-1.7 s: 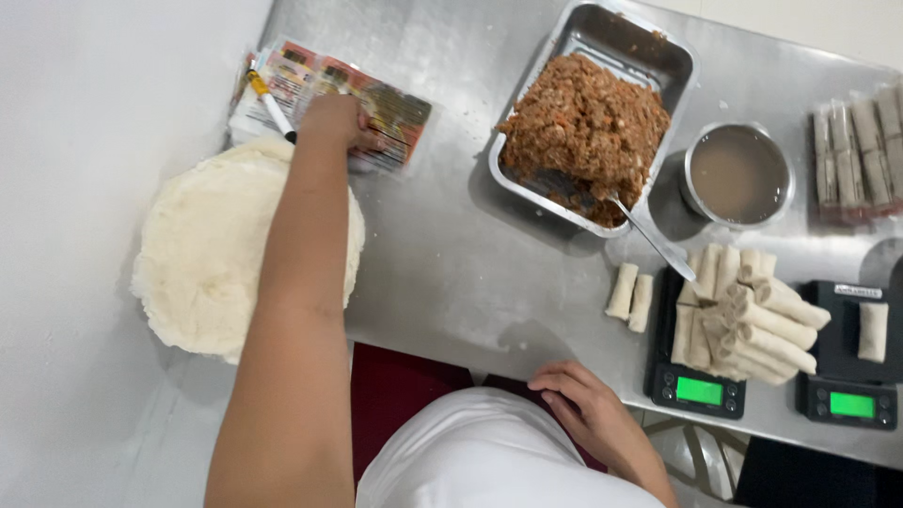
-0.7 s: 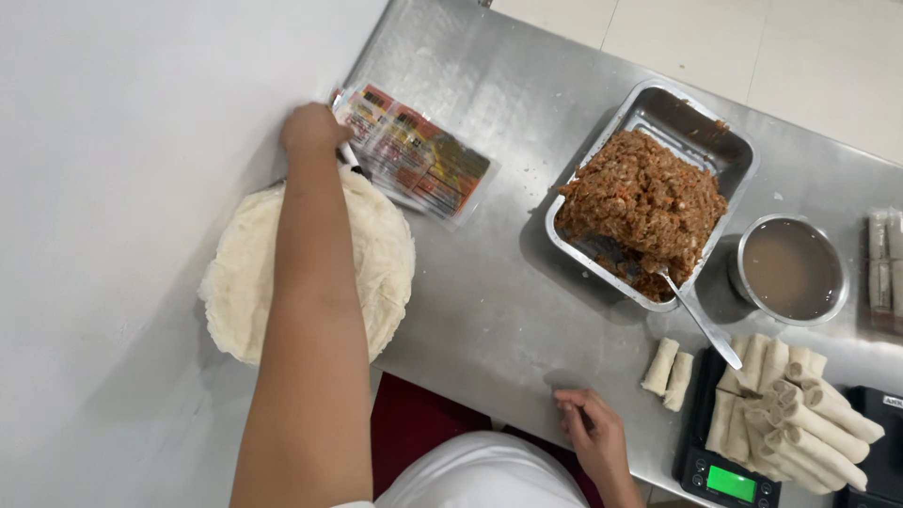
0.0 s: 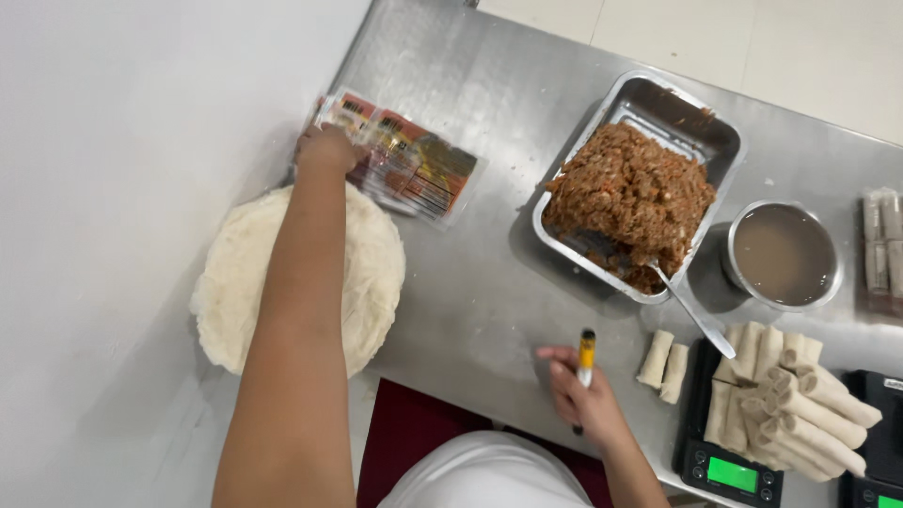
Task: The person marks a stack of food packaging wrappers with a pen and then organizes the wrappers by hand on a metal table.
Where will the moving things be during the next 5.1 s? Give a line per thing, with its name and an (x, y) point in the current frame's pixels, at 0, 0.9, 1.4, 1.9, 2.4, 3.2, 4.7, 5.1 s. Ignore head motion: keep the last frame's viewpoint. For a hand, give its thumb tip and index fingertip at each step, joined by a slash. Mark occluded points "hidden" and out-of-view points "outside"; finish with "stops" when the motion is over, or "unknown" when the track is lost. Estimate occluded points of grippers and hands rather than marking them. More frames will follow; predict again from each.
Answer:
white and yellow marker pen: (584, 377) (598, 408) (606, 358) (638, 390) hidden hidden (623, 416) (623, 416)
black marker cap: (577, 429) hidden hidden hidden hidden hidden (634, 454) (634, 454)
stack of printed plastic wrappers: (402, 159) (399, 154) (408, 158) (439, 133) (528, 377) (511, 349) (575, 367) (528, 363)
left hand: (372, 149)/(319, 125) (356, 155)/(310, 120) (390, 137)/(324, 113) (392, 124)/(398, 109) (483, 351)/(476, 320) (481, 332)/(464, 315) (431, 331)/(520, 331) (496, 346)/(481, 307)
right hand: (555, 367)/(539, 355) (571, 401)/(557, 387) (610, 393)/(612, 342) (630, 416)/(621, 393) (699, 420)/(589, 350) (546, 374)/(537, 337) (566, 364)/(566, 350) (623, 402)/(602, 351)

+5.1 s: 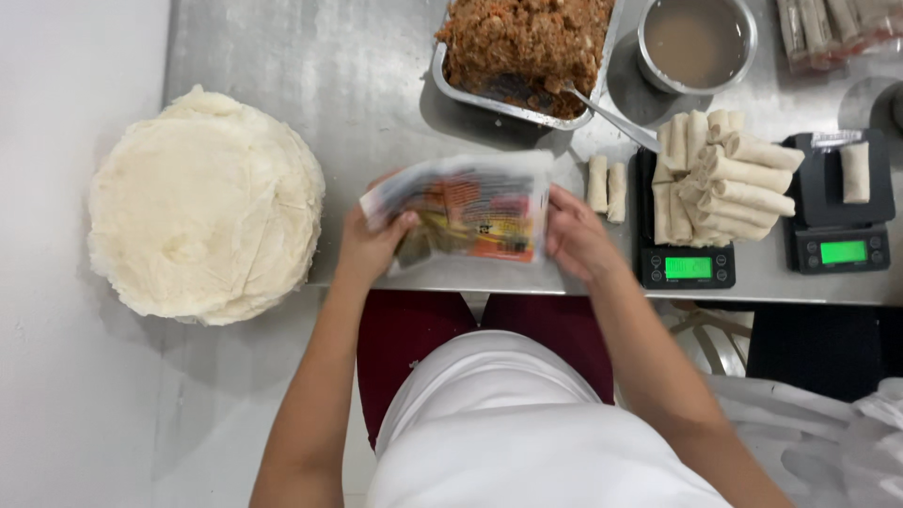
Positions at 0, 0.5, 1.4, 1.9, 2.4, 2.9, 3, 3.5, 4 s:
white and yellow marker pen: (575, 242) (575, 242) (619, 283) (484, 338) (467, 222) (490, 211) (490, 211) (482, 215) (477, 215)
black marker cap: (595, 274) (595, 274) (562, 301) (476, 274) (391, 247) stops
stack of printed plastic wrappers: (463, 212) (466, 197) (462, 199) (462, 199) (457, 196) stops
left hand: (430, 209)/(405, 177) (416, 203)/(402, 194) (396, 261)/(386, 224) (473, 344)/(456, 340) (414, 252)/(415, 228) (420, 248)/(416, 220) stops
right hand: (561, 215)/(537, 183) (522, 207)/(518, 191) (589, 266)/(583, 283) (442, 325)/(444, 339) (434, 207)/(450, 211) (458, 204)/(469, 215) (458, 204)/(471, 214) (452, 206)/(464, 219) (443, 212)/(456, 222)

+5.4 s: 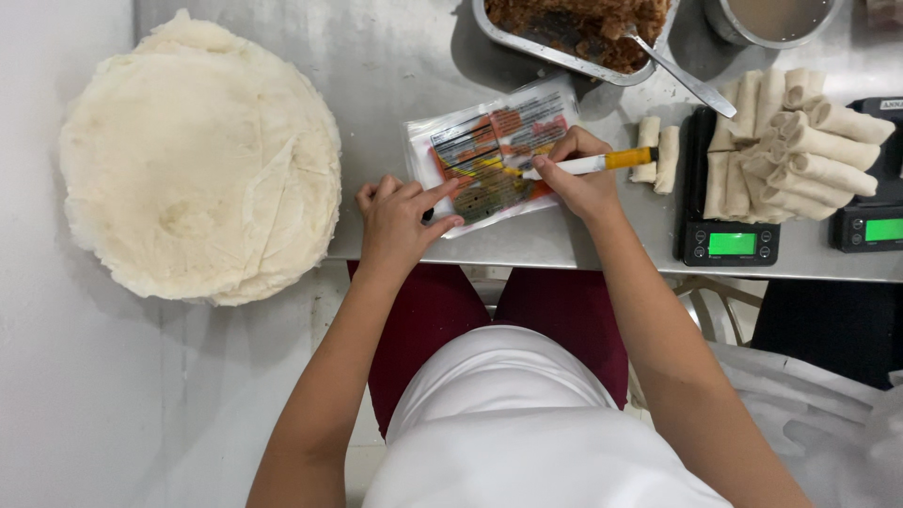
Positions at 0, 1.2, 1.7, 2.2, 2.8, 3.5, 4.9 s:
white and yellow marker pen: (588, 164) (608, 155) (597, 165) (594, 162) (597, 162) (588, 169) (697, 190)
black marker cap: (427, 214) (429, 213) (428, 214) (428, 216) (429, 215) (429, 215) (479, 153)
left hand: (461, 224)/(459, 184) (462, 223)/(460, 185) (462, 223)/(459, 184) (462, 225)/(459, 185) (463, 223)/(458, 185) (462, 224)/(457, 186) (491, 150)/(486, 137)
right hand: (534, 156)/(555, 160) (552, 142)/(568, 139) (543, 157)/(561, 169) (546, 156)/(559, 166) (547, 156)/(562, 168) (538, 161)/(556, 173) (647, 172)/(662, 188)

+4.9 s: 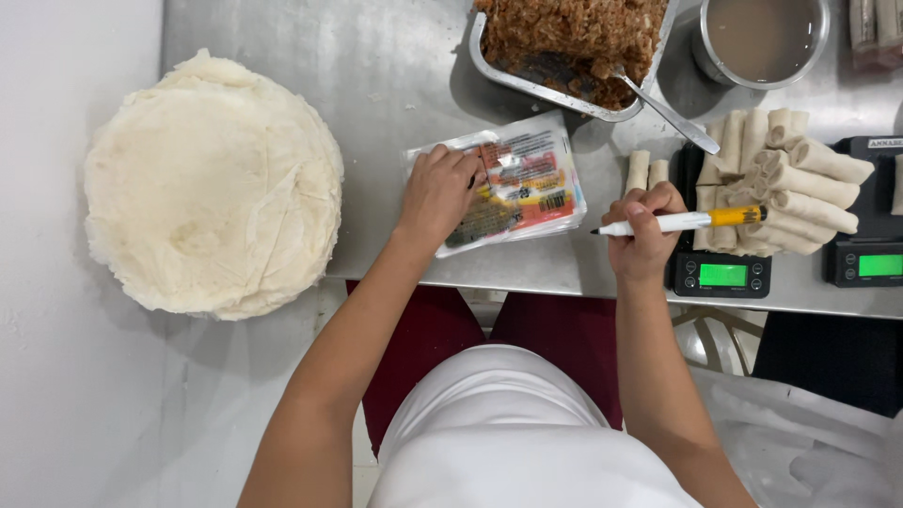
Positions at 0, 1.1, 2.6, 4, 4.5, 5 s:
white and yellow marker pen: (679, 222) (523, 209) (522, 217) (575, 201) (572, 200) (650, 193)
black marker cap: (473, 181) (421, 251) (419, 251) (419, 249) (419, 250) (477, 197)
single printed plastic wrapper: (499, 181) (400, 100) stops
left hand: (483, 178)/(479, 166) (445, 247)/(445, 223) (446, 248)/(443, 222) (447, 245)/(444, 220) (446, 248)/(444, 221) (491, 191)/(492, 190)
right hand: (630, 203)/(646, 219) (468, 201)/(486, 214) (476, 216)/(497, 229) (526, 195)/(543, 209) (527, 194)/(543, 208) (624, 175)/(615, 186)

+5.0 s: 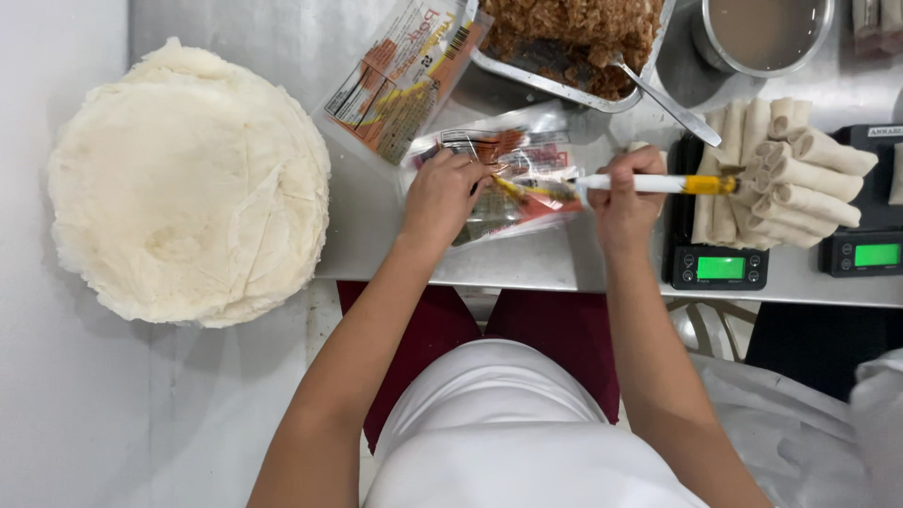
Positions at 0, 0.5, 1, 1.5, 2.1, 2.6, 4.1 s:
white and yellow marker pen: (655, 183) (597, 211) (522, 207) (516, 208) (527, 210) (597, 182) (616, 180)
black marker cap: (473, 188) (374, 107) (422, 248) stops
single printed plastic wrapper: (494, 169) (395, 64) (387, 84) stops
left hand: (487, 181)/(488, 180) (385, 98)/(371, 58) (448, 247)/(446, 222) (447, 245)/(444, 220) (446, 246)/(444, 219) (447, 248)/(443, 220) (440, 228)/(442, 221)
right hand: (627, 164)/(617, 176) (537, 198)/(555, 199) (479, 194)/(493, 211) (472, 200)/(490, 214) (483, 207)/(501, 220) (549, 177)/(564, 188) (572, 167)/(585, 186)

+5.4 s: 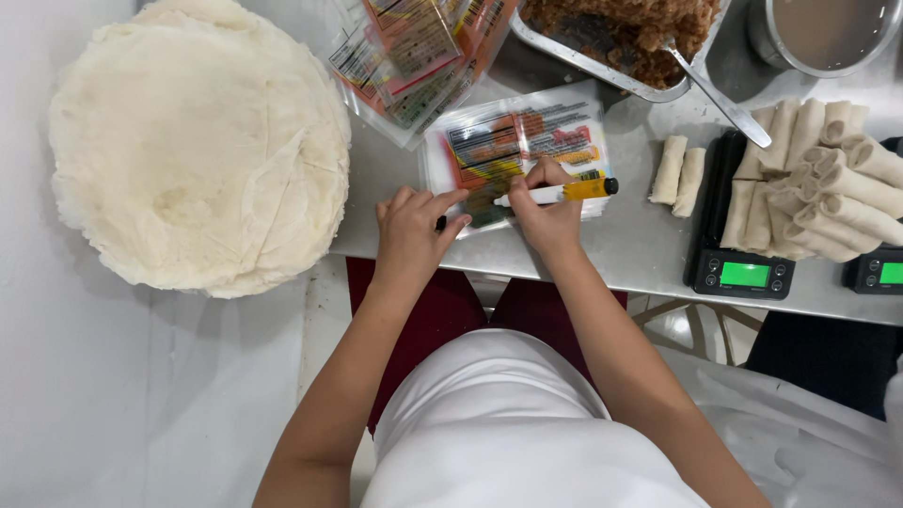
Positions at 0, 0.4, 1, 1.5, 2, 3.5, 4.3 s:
white and yellow marker pen: (555, 193) (555, 194) (543, 198) (556, 194) (587, 181) (621, 181) (621, 182)
right hand: (515, 177)/(525, 193) (516, 176)/(527, 194) (502, 184)/(517, 200) (511, 186)/(527, 201) (539, 174)/(555, 188) (572, 168)/(587, 183) (573, 168)/(587, 182)

